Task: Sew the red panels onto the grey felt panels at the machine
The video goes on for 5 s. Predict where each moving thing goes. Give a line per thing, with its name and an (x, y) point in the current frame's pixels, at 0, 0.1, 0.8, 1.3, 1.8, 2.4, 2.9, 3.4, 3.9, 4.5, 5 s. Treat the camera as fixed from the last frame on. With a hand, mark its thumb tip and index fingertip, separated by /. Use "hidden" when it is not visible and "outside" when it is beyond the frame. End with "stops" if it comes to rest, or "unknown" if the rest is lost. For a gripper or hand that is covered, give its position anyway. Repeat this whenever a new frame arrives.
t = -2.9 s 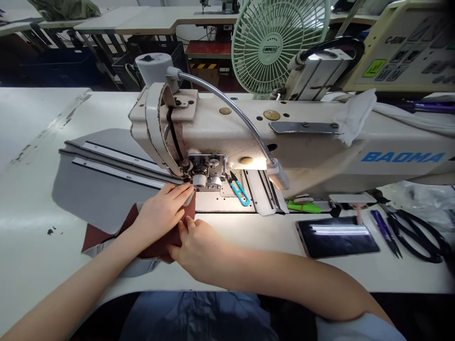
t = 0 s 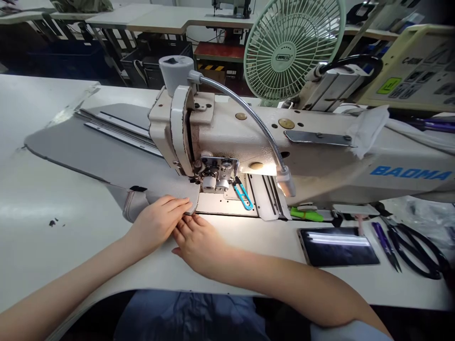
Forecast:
grey felt panel with zipper and red piece: (117, 158) (118, 157) (124, 144) (126, 133) (122, 134) (120, 136) (119, 135) (102, 151) (109, 151) stops
left hand: (178, 214)/(190, 206) (178, 210)/(190, 203) (185, 192)/(192, 198) (187, 184)/(190, 191) (189, 178)/(193, 183) (190, 180)/(189, 186) (187, 179)/(191, 185) (137, 200)/(151, 203) (218, 222)/(218, 195) (212, 228)/(212, 233) (214, 229)/(215, 234)
right hand: (168, 250)/(173, 225) (170, 246)/(174, 220) (175, 230)/(178, 207) (178, 217)/(182, 195) (182, 211)/(183, 189) (183, 211)/(181, 190) (217, 198)/(212, 190) (241, 188)/(233, 183) (238, 188)/(241, 188) (245, 200)/(242, 189) (381, 246)/(375, 238)

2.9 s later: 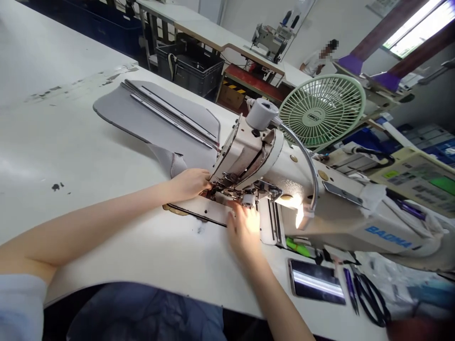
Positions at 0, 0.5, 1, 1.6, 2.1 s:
grey felt panel with zipper and red piece: (165, 128) (155, 139) (160, 142) stops
left hand: (206, 185)/(207, 191) (165, 193)/(173, 199) (224, 234)/(229, 209) (224, 239)/(221, 244) (226, 241)/(224, 245)
right hand: (231, 212)/(227, 203) (253, 209)/(245, 203) (247, 208)/(249, 208) (254, 221)/(253, 210) (349, 290)/(344, 282)

